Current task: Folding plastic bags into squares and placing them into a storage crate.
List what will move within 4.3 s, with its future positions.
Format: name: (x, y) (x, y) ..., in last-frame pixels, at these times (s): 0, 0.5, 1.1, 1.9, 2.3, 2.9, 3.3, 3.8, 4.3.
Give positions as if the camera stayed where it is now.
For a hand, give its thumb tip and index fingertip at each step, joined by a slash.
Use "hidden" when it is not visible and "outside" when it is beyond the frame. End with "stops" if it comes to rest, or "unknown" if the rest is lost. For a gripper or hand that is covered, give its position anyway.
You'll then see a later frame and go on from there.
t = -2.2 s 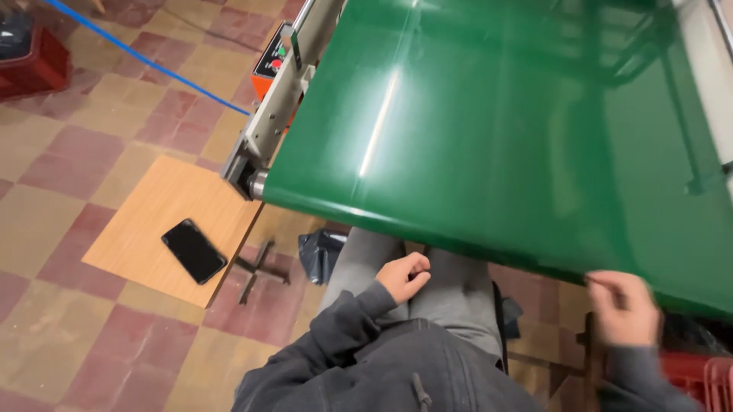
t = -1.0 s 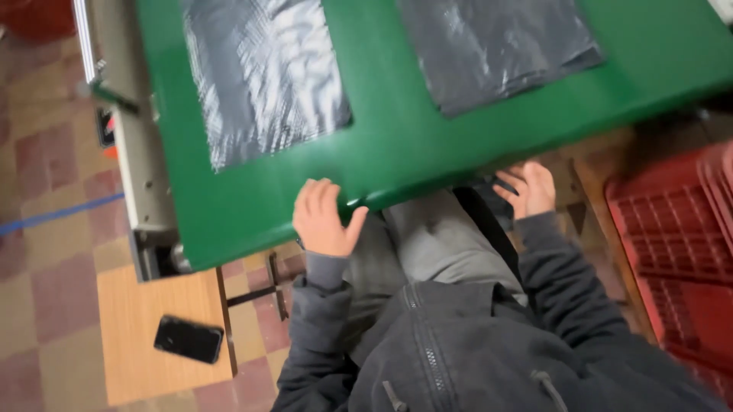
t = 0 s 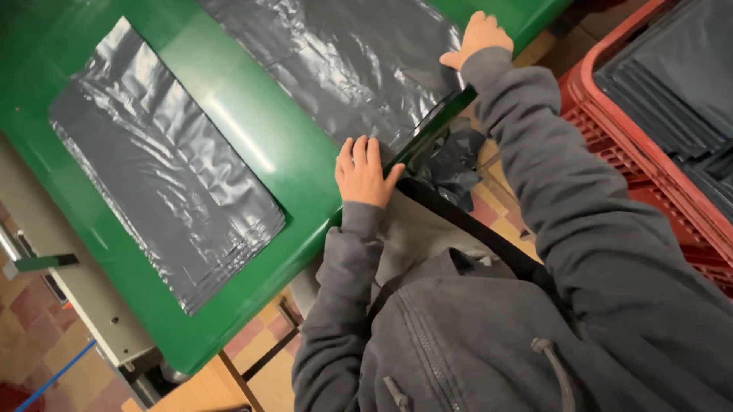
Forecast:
dark gray plastic bag: (349, 59) (336, 56) (344, 103) (354, 74) (346, 89) (354, 104) (360, 111) (373, 118) (398, 95)
left hand: (400, 165)/(372, 138) (403, 164)/(373, 144) (297, 185)/(285, 174) (276, 113)/(268, 113) (329, 95)/(316, 87) (274, 133)/(255, 130) (353, 154)/(314, 125) (361, 192)/(351, 187) (336, 122)/(329, 126)
right hand: (450, 50)/(483, 21) (434, 32)/(447, 2) (440, 89)/(423, 62) outside (342, 8)/outside (406, 99)/(399, 91) (333, 129)/(325, 89) (371, 194)/(357, 173) (412, 104)/(398, 102)

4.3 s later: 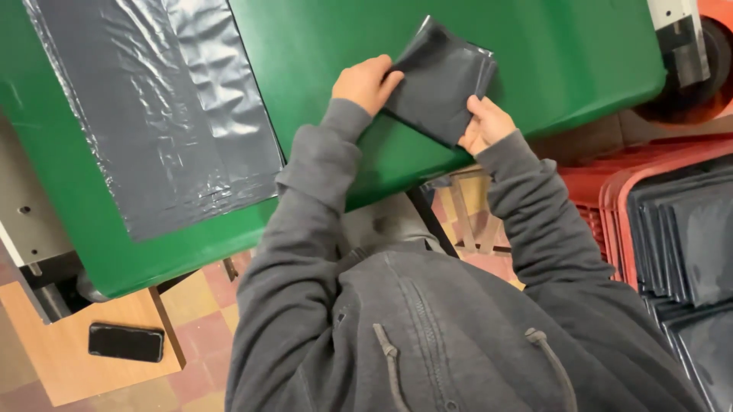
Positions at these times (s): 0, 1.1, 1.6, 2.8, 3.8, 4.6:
dark gray plastic bag: (441, 82) (446, 64) (459, 61) stops
dark gray plastic bag: (158, 109) (159, 181) (165, 187) (169, 175) (220, 79) (212, 88)
left hand: (398, 77)/(386, 78) (270, 183)/(214, 144) (272, 201)/(214, 169) (180, 249)/(165, 229) (144, 92)/(139, 90) (197, 89)/(196, 82)
right hand: (472, 97)/(457, 89) (366, 117)/(368, 75) (264, 156)/(279, 127) (291, 172)/(291, 140) outside (253, 18)/outside

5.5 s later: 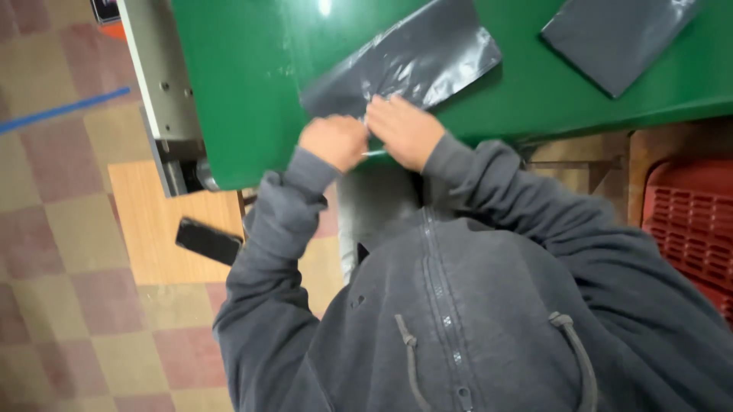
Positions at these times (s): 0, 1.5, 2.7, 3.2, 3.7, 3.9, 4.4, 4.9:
dark gray plastic bag: (407, 66) (626, 6) hidden hidden hidden hidden hidden hidden
dark gray plastic bag: hidden hidden hidden hidden outside outside (392, 125) (398, 16)
dark gray plastic bag: hidden hidden hidden hidden hidden hidden (678, 98) outside
left hand: (354, 125)/(348, 127) outside outside (505, 168)/(507, 169) (432, 184)/(438, 184) (420, 186)/(424, 181) (374, 218)/(382, 206) outside
right hand: (390, 134)/(365, 106) outside unknown

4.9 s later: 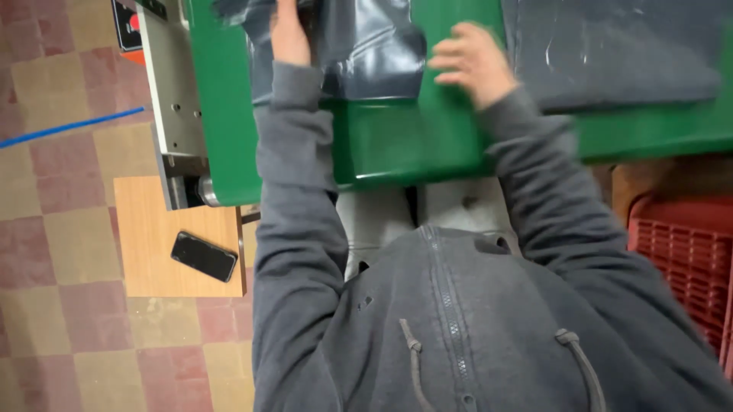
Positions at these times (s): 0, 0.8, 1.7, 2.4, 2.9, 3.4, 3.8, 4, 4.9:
dark gray plastic bag: (349, 48) (373, 57) (395, 39) (400, 85) (389, 94) (425, 99) (429, 91) (377, 119) (353, 61)
dark gray plastic bag: (613, 51) (613, 51) (613, 51) (613, 51) (613, 51) (613, 51) (613, 51) (613, 51) outside
left hand: (280, 18)/(293, 15) (297, 108)/(288, 114) (406, 80)/(395, 40) (276, 56)/(337, 58) (335, 141)/(317, 111) (399, 138)/(392, 134) (391, 89)/(386, 100) (349, 101)/(334, 112) (482, 79)/(476, 56)
right hand: (483, 44)/(464, 23) (453, 73)/(458, 33) outside (463, 44)/(458, 32) (453, 111)/(439, 101) (409, 173)/(394, 156) (459, 98)/(453, 100) (516, 90)/(509, 87) outside

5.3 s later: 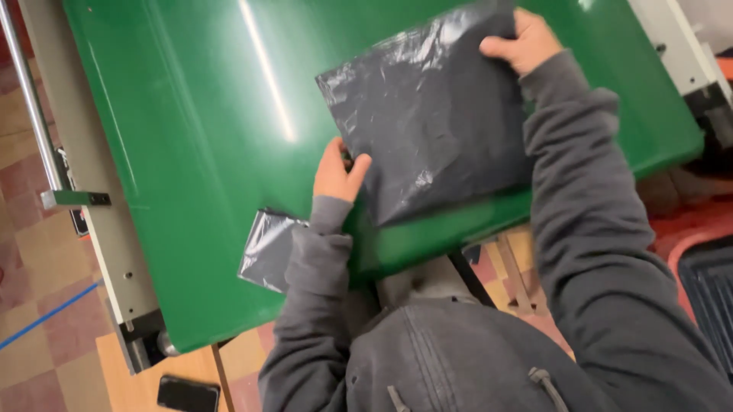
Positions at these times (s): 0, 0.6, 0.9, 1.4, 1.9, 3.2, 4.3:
dark gray plastic bag: (429, 114) (428, 117) (430, 117) (425, 133) (419, 159) (481, 166) (268, 244)
left hand: (364, 161)/(344, 143) (368, 169)/(357, 139) (415, 167)/(403, 133) (406, 144)/(406, 126) (316, 141)/(361, 140) (436, 134)/(439, 168) (259, 200)/(247, 198)
right hand: (487, 51)/(486, 33) (481, 62)/(486, 48) (473, 57)/(485, 20) (455, 76)/(456, 58) (473, 174)/(465, 170) (505, 193)/(497, 186) (317, 216)/(315, 197)

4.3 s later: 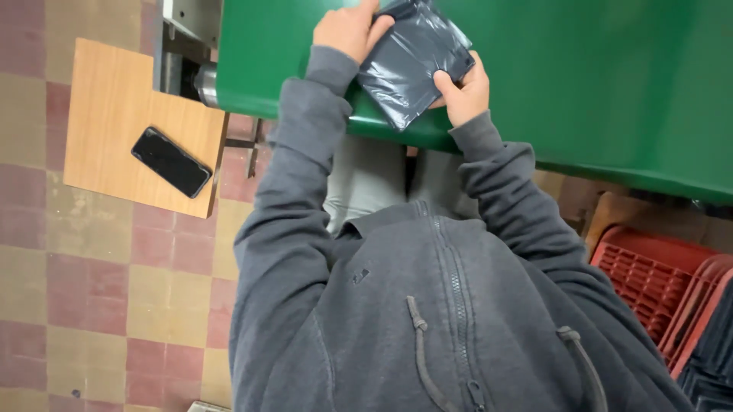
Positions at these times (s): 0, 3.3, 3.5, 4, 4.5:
left hand: (388, 19)/(373, 9) (451, 212)/(454, 204) (432, 212)/(437, 205) (451, 215)/(452, 208) (519, 227)/(560, 190)
right hand: (439, 76)/(451, 54) outside (726, 278)/(716, 273) (574, 224)/(565, 222) (605, 223)/(585, 220)

